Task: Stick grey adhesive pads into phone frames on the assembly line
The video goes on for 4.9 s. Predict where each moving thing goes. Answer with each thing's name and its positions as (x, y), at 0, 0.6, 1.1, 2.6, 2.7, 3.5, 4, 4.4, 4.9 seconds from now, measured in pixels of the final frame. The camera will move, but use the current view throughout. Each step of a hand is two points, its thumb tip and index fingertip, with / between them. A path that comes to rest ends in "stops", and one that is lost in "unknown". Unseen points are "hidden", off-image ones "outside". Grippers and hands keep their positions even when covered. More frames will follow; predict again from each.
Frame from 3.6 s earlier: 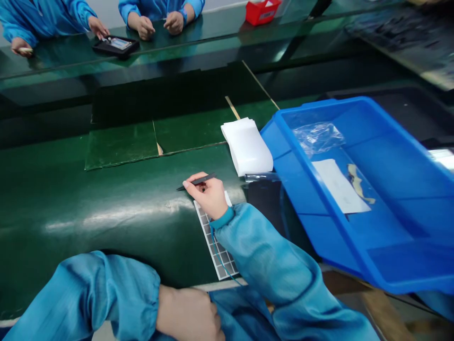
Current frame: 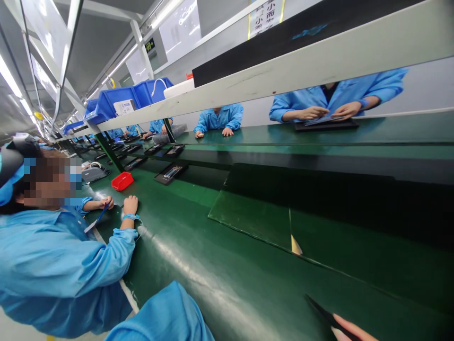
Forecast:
left hand: (143, 201)/(140, 197) (158, 262)/(155, 266) unknown

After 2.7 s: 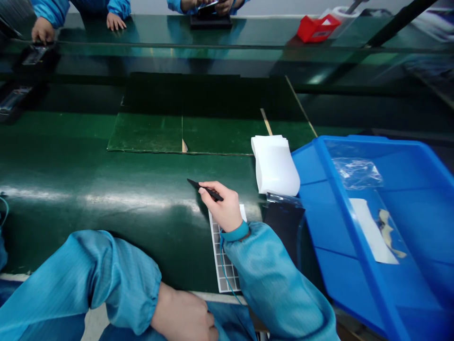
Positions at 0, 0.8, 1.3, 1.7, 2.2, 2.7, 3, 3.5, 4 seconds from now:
left hand: outside/(200, 340) outside/(200, 340) (200, 337)/(198, 339) (189, 339)/(190, 334) (191, 338)/(195, 338) (196, 334)/(197, 340) (202, 340)/outside outside outside

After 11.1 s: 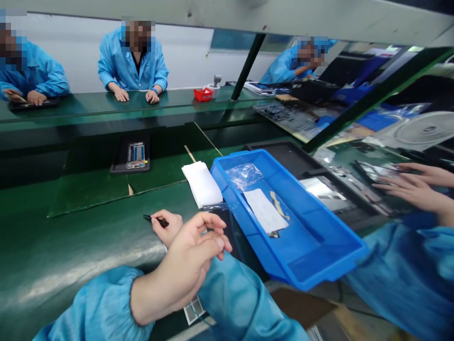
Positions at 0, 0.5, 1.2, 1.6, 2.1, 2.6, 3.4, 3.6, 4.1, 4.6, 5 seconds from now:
black tweezers: (157, 221) (146, 218) (154, 219) (162, 217) (217, 217) (222, 242) (213, 241) (213, 241) (213, 240) (220, 245) (213, 257)
black tray with phone frame: (133, 154) (133, 154) (129, 155) (89, 176) (85, 237) (111, 269) stops
small grey adhesive pad: hidden hidden hidden hidden hidden hidden (190, 244) (190, 244) (191, 243) (192, 249) (182, 259)
left hand: (233, 237)/(222, 226) (206, 206)/(195, 198) (116, 176)/(114, 173) (70, 186)/(55, 178) (55, 208)/(65, 196) (145, 221)/(149, 210) (183, 261)/(188, 242) (183, 262)/(188, 241) (184, 262)/(188, 241) (182, 260)/(186, 243) (182, 262)/(183, 261)
right hand: (153, 217)/(148, 219) (154, 210)/(149, 214) (152, 218)/(148, 220) (154, 214)/(151, 213) (203, 208)/(198, 208) (203, 243)/(201, 237) (198, 245)/(200, 240) (198, 245)/(200, 241) (198, 243)/(200, 240) (203, 248)/(206, 244) (193, 263)/(197, 258)

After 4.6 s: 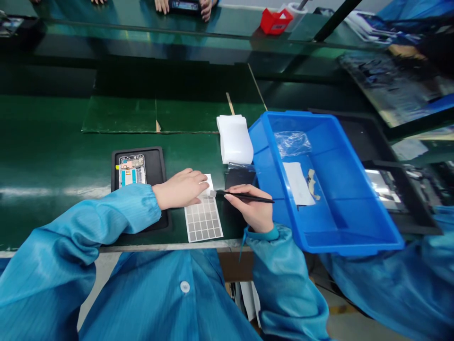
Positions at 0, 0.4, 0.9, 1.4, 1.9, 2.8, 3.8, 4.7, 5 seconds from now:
black tweezers: (244, 196) (235, 203) (228, 201) (223, 199) (222, 195) (170, 173) stops
black tray with phone frame: (140, 185) (140, 185) (140, 185) (140, 185) (140, 185) (157, 196) stops
small grey adhesive pad: (212, 193) (202, 197) (197, 194) (193, 195) (191, 192) (149, 177) stops
left hand: (199, 200)/(206, 188) (202, 199)/(203, 198) (194, 197)/(198, 193) (189, 192)/(190, 194) (148, 166)/(149, 163) (140, 185)/(136, 188) stops
right hand: (224, 194)/(228, 192) (214, 202)/(218, 199) (209, 200)/(213, 198) (202, 199)/(207, 196) (201, 193)/(206, 191) (153, 176)/(159, 176) stops

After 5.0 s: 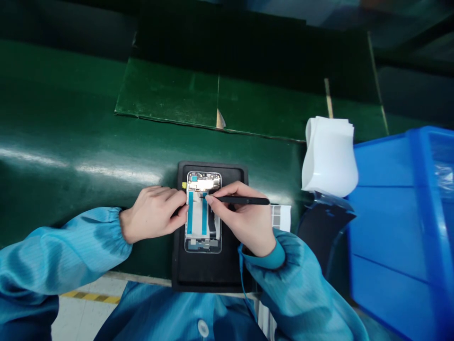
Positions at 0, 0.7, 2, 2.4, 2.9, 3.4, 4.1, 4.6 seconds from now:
black tweezers: (237, 200) (235, 200) (245, 198) (243, 198) (256, 196) (301, 189) (315, 189) (328, 194)
black tray with phone frame: hidden hidden hidden hidden outside outside outside (257, 37)
left hand: (186, 204)/(181, 206) (189, 211)/(195, 198) (190, 217)/(190, 212) (185, 205)/(170, 212) (167, 193)/(154, 203) (151, 177)/(134, 184) (230, 78)/(211, 75) (207, 44)/(198, 46)
right hand: (208, 196)/(215, 198) (209, 197)/(215, 199) (215, 192)/(221, 192) (214, 192)/(221, 192) (225, 189)/(232, 190) (265, 180)/(269, 179) (290, 181)/(287, 177) (299, 182)/(297, 179)

